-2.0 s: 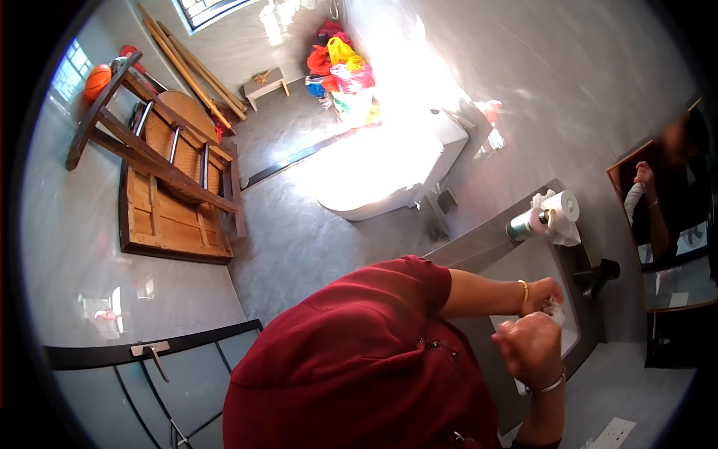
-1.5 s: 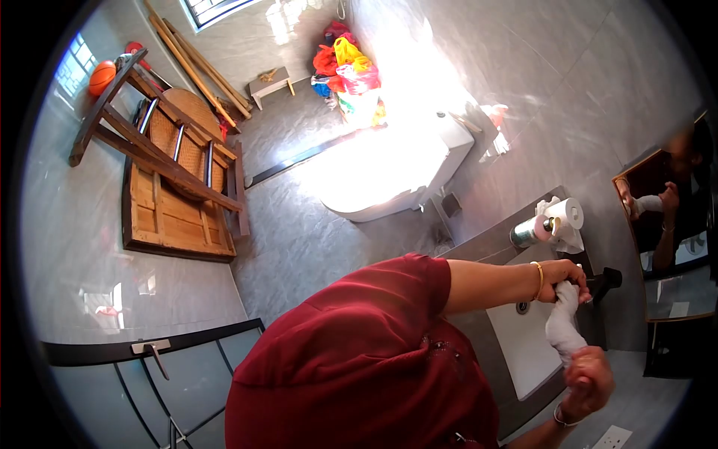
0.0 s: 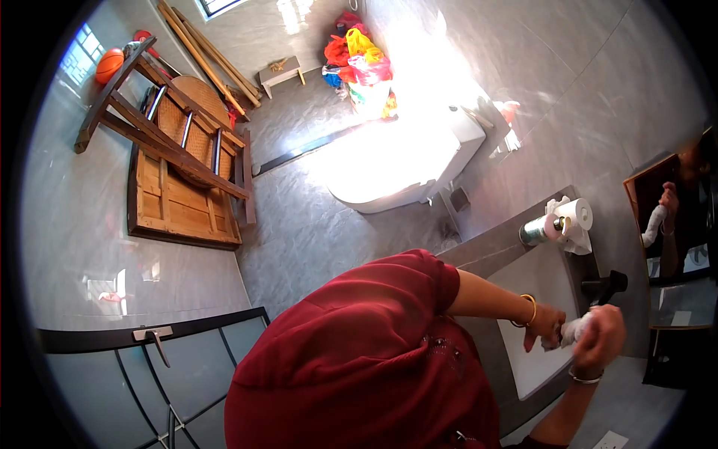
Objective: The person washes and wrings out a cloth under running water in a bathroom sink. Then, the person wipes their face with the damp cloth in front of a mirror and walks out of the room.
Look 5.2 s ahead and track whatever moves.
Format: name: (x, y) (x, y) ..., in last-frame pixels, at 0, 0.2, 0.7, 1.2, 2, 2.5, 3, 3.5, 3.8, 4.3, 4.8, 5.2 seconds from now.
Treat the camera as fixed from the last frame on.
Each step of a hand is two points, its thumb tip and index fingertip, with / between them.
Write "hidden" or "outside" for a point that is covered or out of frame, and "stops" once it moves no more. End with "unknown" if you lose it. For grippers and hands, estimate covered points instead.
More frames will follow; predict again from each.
white cloth: (573, 330) (572, 316) (574, 312) (600, 320) (589, 365) (585, 348) (578, 346) (559, 328) (567, 314) (598, 313) (618, 321) (598, 367)
left hand: (553, 347)/(555, 333) (559, 322)/(565, 310) (613, 283)/(609, 282) (619, 277)/(613, 274) (583, 369)/(592, 371) (578, 364)/(589, 348) (556, 357)/(555, 351) (571, 324)/(572, 323) (590, 304)/(591, 304) (613, 285)/(613, 294) (636, 319)/(638, 318) (584, 376)/(615, 359)
right hand: (595, 321)/(597, 312) (518, 332)/(524, 327) (511, 353)/(511, 351) (615, 390)/(598, 387) (610, 334)/(610, 326) (606, 327)/(602, 322) (621, 335)/(619, 321) (492, 339)/(494, 335) (493, 347)/(493, 343) (533, 376)/(546, 371) (633, 407)/(636, 394) (612, 339)/(615, 326)

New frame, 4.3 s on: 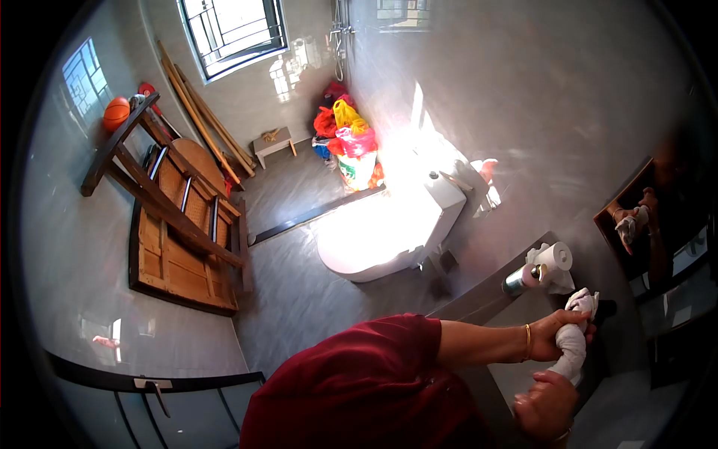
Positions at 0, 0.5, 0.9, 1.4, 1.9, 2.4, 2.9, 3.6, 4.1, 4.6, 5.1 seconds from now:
white cloth: (571, 342) (596, 344) (589, 388) (561, 388) (530, 381) (578, 373) (554, 374) (576, 400) (593, 373) (601, 368) (542, 427)
left hand: (586, 315)/(590, 322) (609, 338)/(614, 337) (572, 399)/(601, 377) (537, 427)/(549, 430) (529, 409)/(526, 404) (576, 385)/(597, 376) (572, 373)/(582, 364) (565, 358)/(558, 377) (601, 323)/(600, 354) (603, 400)/(621, 377) (543, 424)/(560, 425)
right hand: (512, 405)/(522, 399) (631, 412)/(633, 400) (600, 361)/(602, 349) (592, 332)/(587, 338) (561, 327)/(555, 333) (599, 339)/(583, 327) (576, 354)/(594, 343) (541, 389)/(559, 374) (553, 418)/(563, 410) (619, 384)/(614, 382) (582, 342)/(575, 351)

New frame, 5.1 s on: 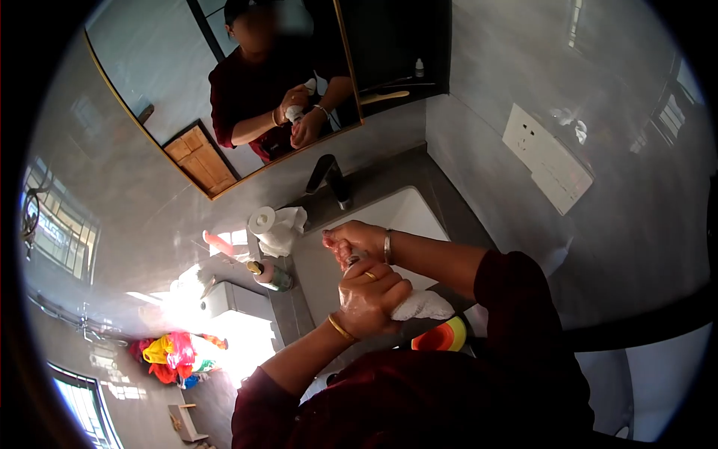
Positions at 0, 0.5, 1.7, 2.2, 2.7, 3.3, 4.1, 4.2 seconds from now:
white cloth: (409, 303) (390, 296) (224, 380) (221, 373) (227, 374) (235, 375) (239, 368) (239, 369)
left hand: (398, 311)/(404, 293) (406, 313)/(408, 307) (203, 369)/(204, 365) (211, 367)/(214, 362) (207, 364)/(213, 360) (212, 363)/(218, 359) (220, 354)/(225, 353) (220, 354)/(225, 352)
right hand: (322, 236)/(330, 247) (323, 265)/(335, 274) outside (192, 439)/(189, 439) outside unknown

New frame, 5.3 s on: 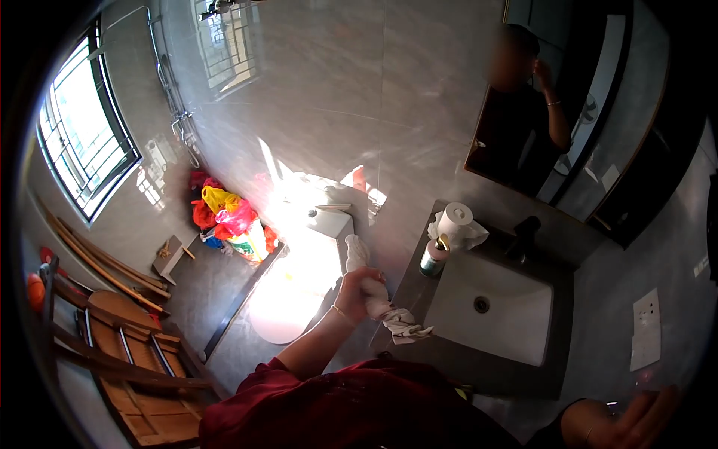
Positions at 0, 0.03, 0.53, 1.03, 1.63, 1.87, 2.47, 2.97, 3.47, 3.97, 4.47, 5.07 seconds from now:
white cloth: (374, 295) (374, 295) (376, 296) (381, 299) (381, 299) (369, 305) (357, 312) (349, 316) (358, 318) (369, 320) (351, 320) (357, 320)

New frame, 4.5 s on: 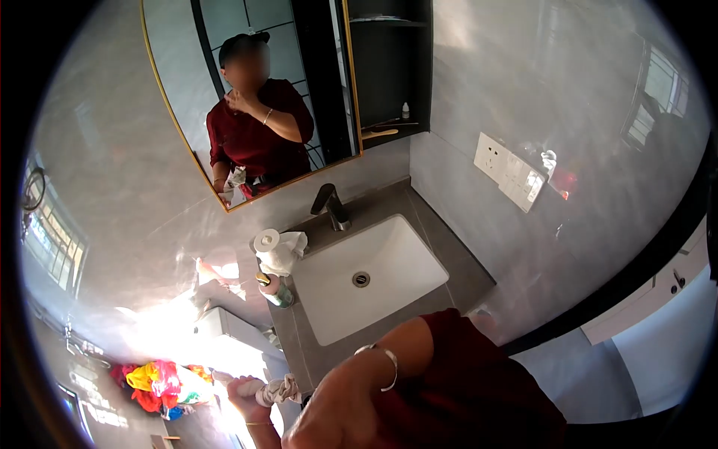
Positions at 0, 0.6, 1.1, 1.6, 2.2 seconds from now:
white cloth: (260, 391) (259, 389) (261, 388) (376, 397) (504, 397)
left hand: (235, 382)/(239, 381) (234, 380)/(242, 379) (240, 377)/(241, 362) (377, 399)/(379, 373) (504, 367)/(503, 371)
right hand: outside outside (339, 378)/(337, 376) (383, 419)/(375, 381) (516, 428)/(522, 416)

